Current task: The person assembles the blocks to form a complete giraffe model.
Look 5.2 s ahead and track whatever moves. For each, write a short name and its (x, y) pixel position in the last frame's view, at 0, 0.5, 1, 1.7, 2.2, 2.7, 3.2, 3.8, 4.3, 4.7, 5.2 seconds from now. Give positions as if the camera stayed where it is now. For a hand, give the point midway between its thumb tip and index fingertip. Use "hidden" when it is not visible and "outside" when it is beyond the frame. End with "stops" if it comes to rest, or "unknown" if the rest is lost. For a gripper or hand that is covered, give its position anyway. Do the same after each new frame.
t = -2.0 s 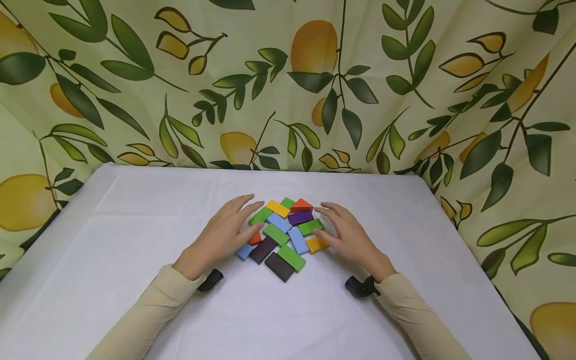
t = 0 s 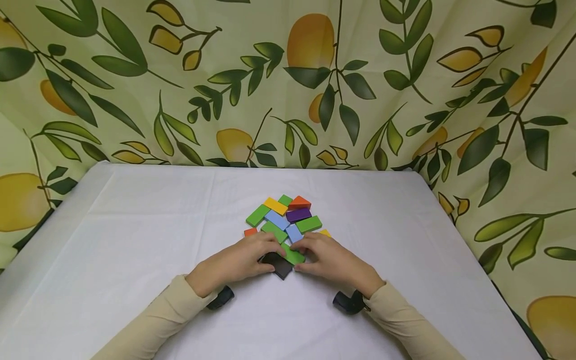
black rectangular block: (279, 265) (279, 267) (281, 272) (282, 273) (278, 274) stops
green rectangular block: (292, 255) (292, 257) (289, 259) (286, 260) (281, 260) stops
light blue rectangular block: (294, 234) (294, 234) (294, 234) (294, 234) (294, 234) (294, 234) (294, 234) (296, 237) (304, 255) (306, 261) (304, 270)
left hand: (281, 268) (278, 271) (281, 274) (281, 275) (276, 277) stops
right hand: (295, 263) (296, 264) (291, 267) (291, 271) (288, 271) (287, 268) (296, 258) (300, 252) (309, 258) (303, 267) (301, 276)

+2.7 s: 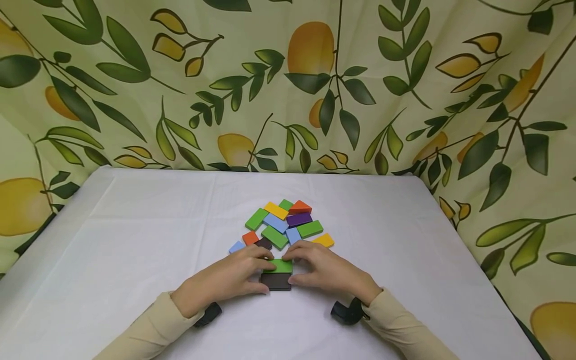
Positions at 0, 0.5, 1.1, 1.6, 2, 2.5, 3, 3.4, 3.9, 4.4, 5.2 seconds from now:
light blue rectangular block: (293, 236) (293, 236) (297, 242) (305, 260) (306, 266) (305, 275) (304, 280) stops
right hand: (288, 273) (296, 263) (300, 256) (310, 263) (304, 272) (301, 282) (301, 286) (301, 288) (303, 283) (320, 259) (326, 258)

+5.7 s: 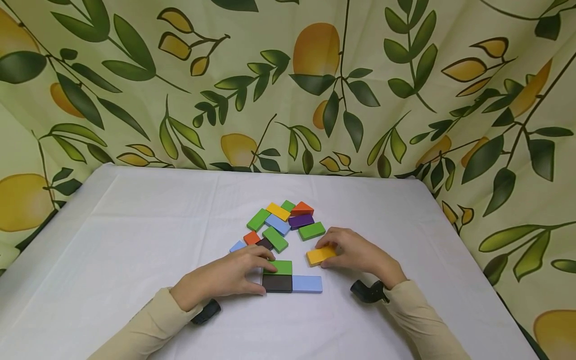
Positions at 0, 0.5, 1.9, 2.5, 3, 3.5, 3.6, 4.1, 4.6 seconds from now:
yellow rectangular block: (320, 255) (315, 258) (307, 267) stops
dark purple-brown rectangular block: (265, 244) (265, 244) (265, 244) (265, 244) (265, 244) (265, 244) (265, 244) (259, 250) (251, 254)
right hand: (321, 262) (316, 264) (309, 280) (309, 281) (309, 278) (302, 276) (301, 277) (298, 278) unknown

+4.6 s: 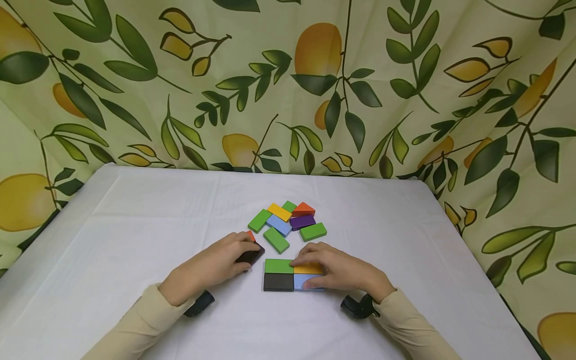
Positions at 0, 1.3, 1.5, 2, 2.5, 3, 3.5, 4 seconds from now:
dark purple-brown rectangular block: (252, 255) (245, 286) (247, 292) (249, 295) (253, 308) (262, 307) stops
left hand: (255, 262) (241, 290) (240, 295) (242, 296) (248, 312) (258, 313) (263, 307) (263, 293)

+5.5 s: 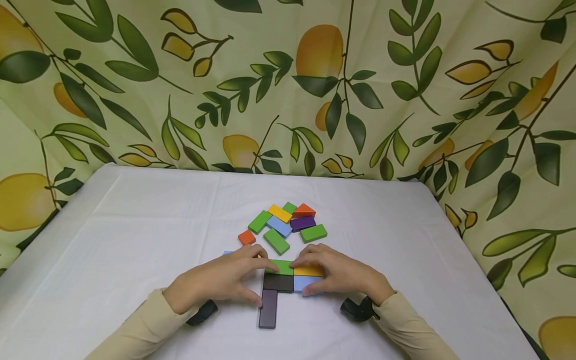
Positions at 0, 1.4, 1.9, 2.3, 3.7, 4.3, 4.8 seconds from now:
green rectangular block: (313, 233) (313, 233) (313, 233) (313, 233) (309, 233) (317, 238) (324, 242)
left hand: (273, 293) (278, 313) (275, 311) (273, 317) (275, 299) stops
right hand: (298, 283) (298, 282) (298, 282) (299, 282) (310, 254) (319, 247) (321, 248)

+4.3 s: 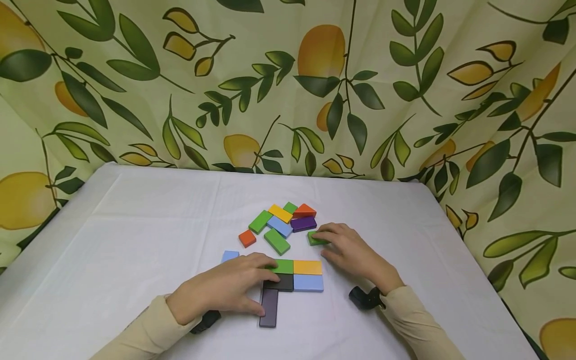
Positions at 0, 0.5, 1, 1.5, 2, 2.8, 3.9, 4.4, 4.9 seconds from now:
green rectangular block: (318, 238) (324, 243) (329, 249) (331, 255) (333, 262) (337, 280) (336, 306) (329, 310) (321, 309)
right hand: (319, 248) (322, 248) (325, 252) (328, 260) (329, 267) (336, 278) (341, 300) (337, 305) (331, 303)

